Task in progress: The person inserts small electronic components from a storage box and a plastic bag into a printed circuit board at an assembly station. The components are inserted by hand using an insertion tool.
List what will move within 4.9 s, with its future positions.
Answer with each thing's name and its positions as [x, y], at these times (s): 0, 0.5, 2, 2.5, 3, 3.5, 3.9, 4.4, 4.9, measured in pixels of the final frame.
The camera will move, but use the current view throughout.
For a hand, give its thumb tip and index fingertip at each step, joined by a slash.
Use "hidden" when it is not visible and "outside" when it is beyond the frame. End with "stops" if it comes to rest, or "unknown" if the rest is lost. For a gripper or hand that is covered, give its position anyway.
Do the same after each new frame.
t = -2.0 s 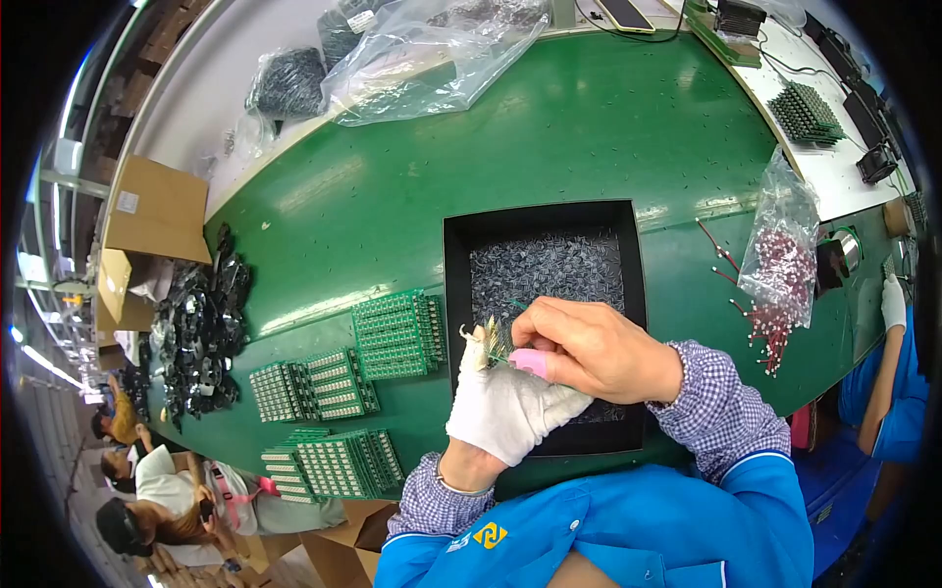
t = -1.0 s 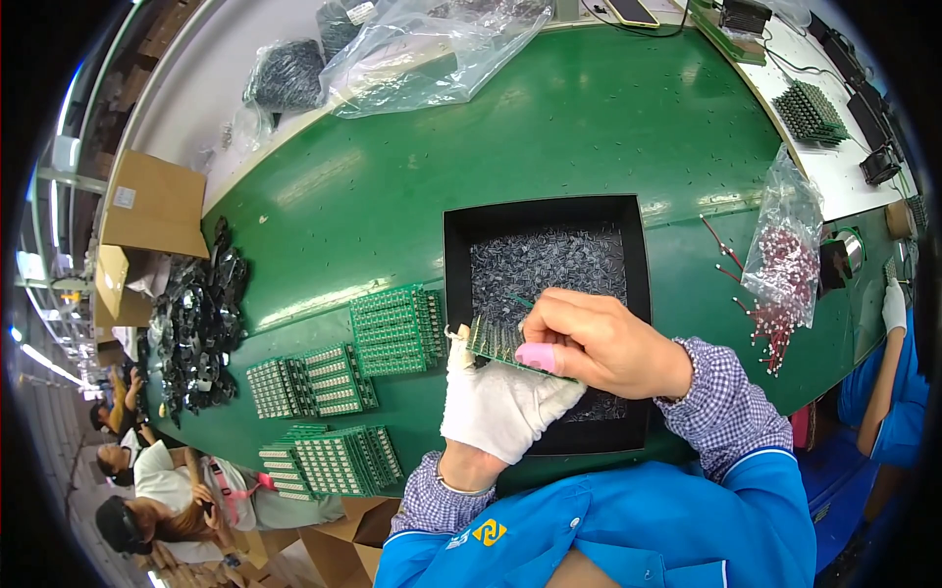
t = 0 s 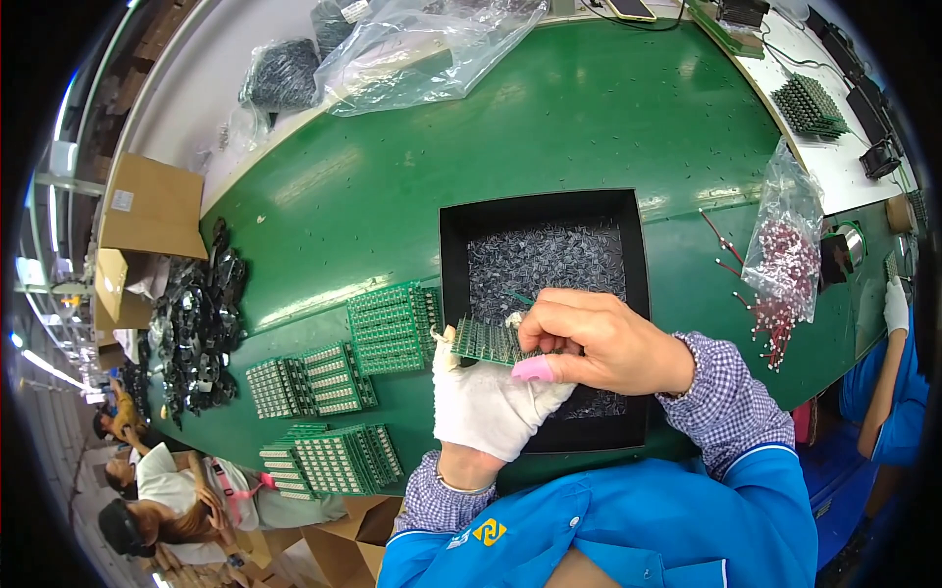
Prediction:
green circuit board panel with component leads: [497, 344] [487, 345] [508, 372] [507, 368] [504, 366] [503, 370] [495, 371] [498, 373] [506, 424]
left hand: [446, 332]/[517, 313] [437, 334]/[508, 307] [469, 339]/[547, 332] [487, 363]/[532, 370] [504, 353]/[540, 359] [510, 361]/[532, 371] [506, 360]/[512, 385] [489, 358]/[505, 389] [422, 448]/[526, 325]
right hand: [530, 369]/[536, 350] [536, 355]/[530, 346] [542, 392]/[535, 378] [541, 369]/[538, 364] [541, 364]/[538, 357] [538, 372]/[534, 367] [546, 359]/[537, 358] [550, 365]/[541, 364] [562, 373]/[554, 371]

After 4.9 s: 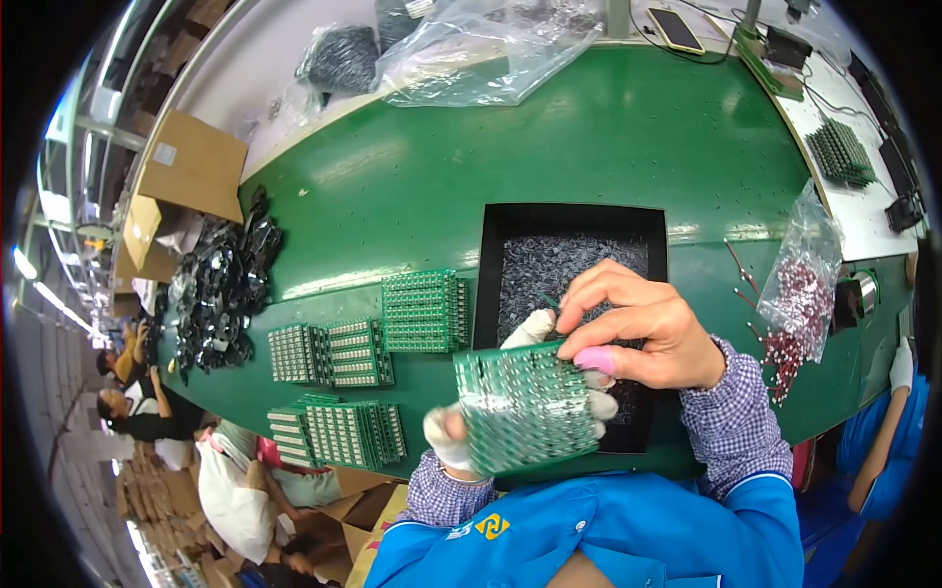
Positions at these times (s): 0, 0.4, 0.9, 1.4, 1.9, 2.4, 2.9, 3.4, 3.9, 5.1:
green circuit board panel with component leads: [524, 406] [539, 371] [528, 360] [543, 357] [551, 358] [570, 373] [568, 370] [559, 380] [560, 380] [550, 373]
left hand: [442, 417]/[554, 318] [579, 427]/[475, 301] [563, 389]/[471, 304] [570, 393]/[492, 305] [571, 385]/[499, 305] [585, 398]/[542, 314] [567, 392]/[547, 313] [580, 440]/[513, 294] [576, 441]/[527, 303] [569, 442]/[518, 300]
right hand: [582, 365]/[575, 361] [576, 361]/[587, 357] [554, 369]/[568, 377] [556, 360]/[571, 369] [560, 347]/[573, 358] [561, 342]/[575, 355] [580, 314]/[581, 316] [599, 305]/[596, 261] [564, 341]/[562, 324] [571, 332]/[576, 321]

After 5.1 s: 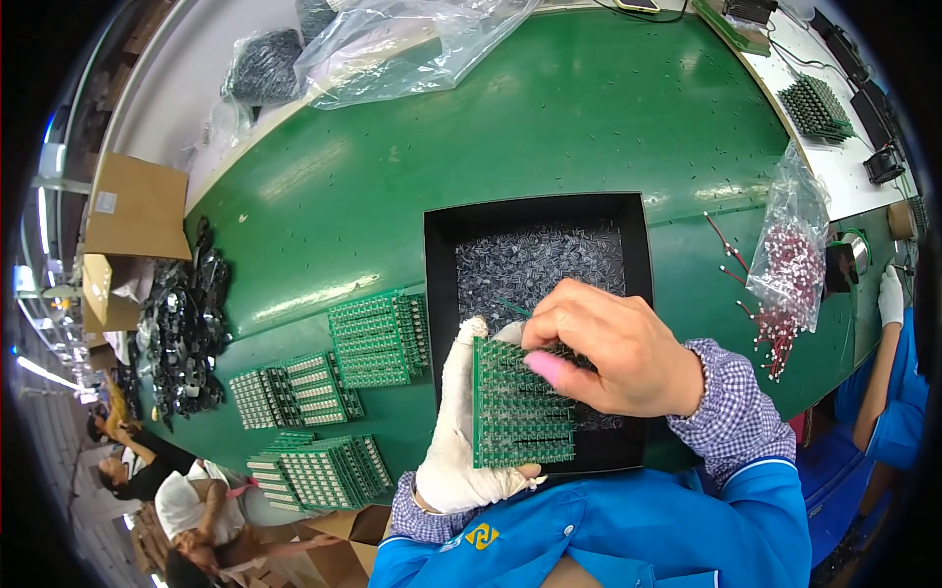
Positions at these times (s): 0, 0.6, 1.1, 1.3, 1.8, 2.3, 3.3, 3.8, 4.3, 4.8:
green circuit board panel with component leads: [524, 404] [510, 399] [526, 401] [511, 398] [504, 404] [499, 402] [510, 406] [488, 400] [500, 408] [504, 407]
left hand: [556, 479]/[476, 321] [541, 472]/[456, 314] [561, 473]/[478, 322] [540, 473]/[463, 318] [533, 481]/[450, 318] [521, 479]/[447, 319] [555, 480]/[451, 320] [518, 475]/[430, 315] [534, 484]/[446, 320] [541, 481]/[445, 320]
right hand: [543, 354]/[547, 342] [548, 355]/[552, 337] [539, 352]/[541, 342] [544, 352]/[545, 338] [537, 350]/[540, 342] [544, 354]/[547, 341] [545, 349]/[544, 340] [550, 366]/[559, 358] [545, 367]/[552, 363] [542, 366]/[546, 360]

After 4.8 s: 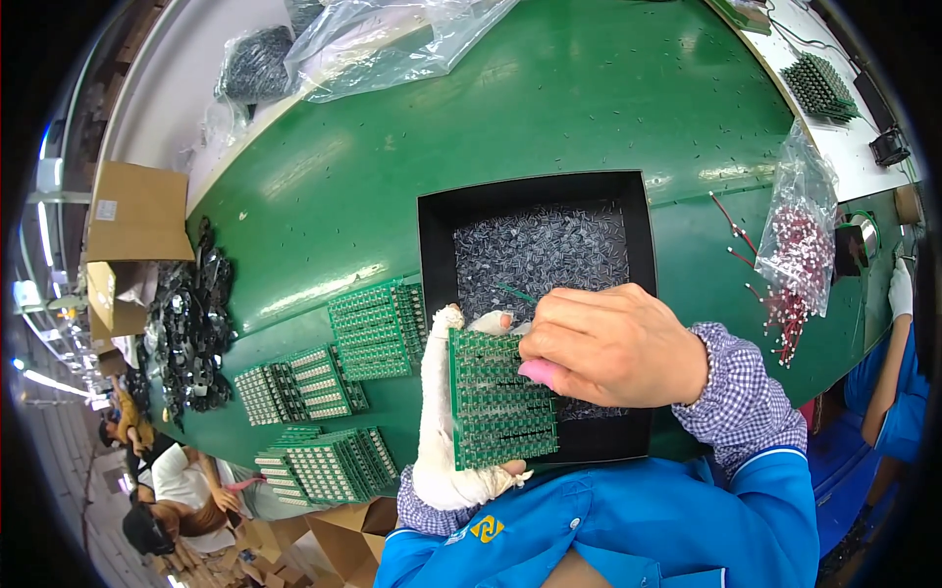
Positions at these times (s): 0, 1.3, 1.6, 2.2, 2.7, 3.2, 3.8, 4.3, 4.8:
green circuit board panel with component leads: [505, 398] [518, 404] [521, 400] [529, 403] [530, 402] [530, 401] [527, 391] stops
left hand: [543, 475]/[443, 310] [562, 482]/[469, 315] [560, 481]/[472, 311] [565, 476]/[492, 317] unknown

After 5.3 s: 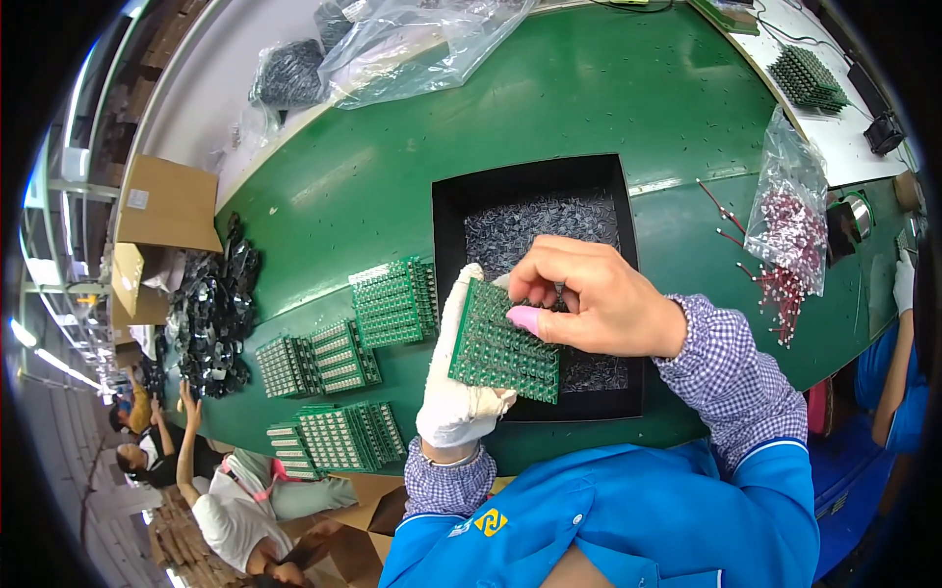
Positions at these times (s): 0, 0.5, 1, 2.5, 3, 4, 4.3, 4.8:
green circuit board panel with component leads: [506, 343] [506, 342] [504, 341] [494, 337] [482, 336] stops
left hand: [541, 391]/[471, 270] [541, 378]/[471, 270] [542, 393]/[460, 268] [520, 392]/[447, 269] [503, 391]/[438, 267] [496, 395]/[443, 265] [502, 398]/[442, 267] [505, 404]/[438, 268]

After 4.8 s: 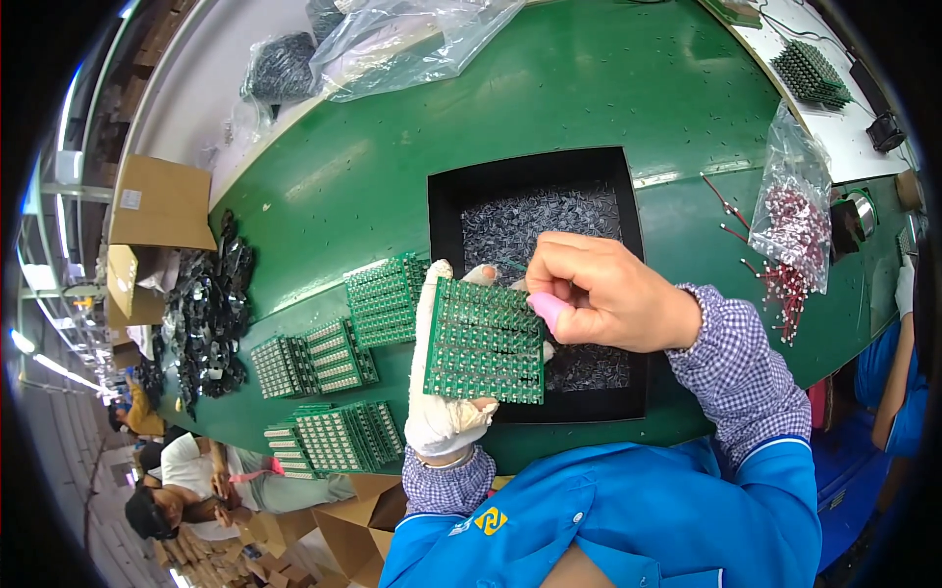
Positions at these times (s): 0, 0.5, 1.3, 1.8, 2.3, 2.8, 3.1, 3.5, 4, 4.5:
green circuit board panel with component leads: [486, 343] [484, 341] [502, 343] [505, 344] [514, 344] [520, 347] stops
left hand: [508, 410]/[436, 265] [509, 413]/[442, 268] [555, 404]/[447, 266] [548, 414]/[461, 266] [563, 412]/[468, 268] [549, 424]/[477, 269] [554, 412]/[479, 269] [548, 398]/[474, 268] [560, 407]/[477, 267] [558, 405]/[475, 267]
right hand: [545, 324]/[545, 316] [557, 339]/[553, 333] [537, 325]/[539, 325] [546, 336]/[544, 332] [536, 334]/[533, 330] [531, 326]/[530, 318] [533, 326]/[529, 324] [531, 322]/[535, 309] [534, 326]/[532, 318] [536, 328]/[537, 322]

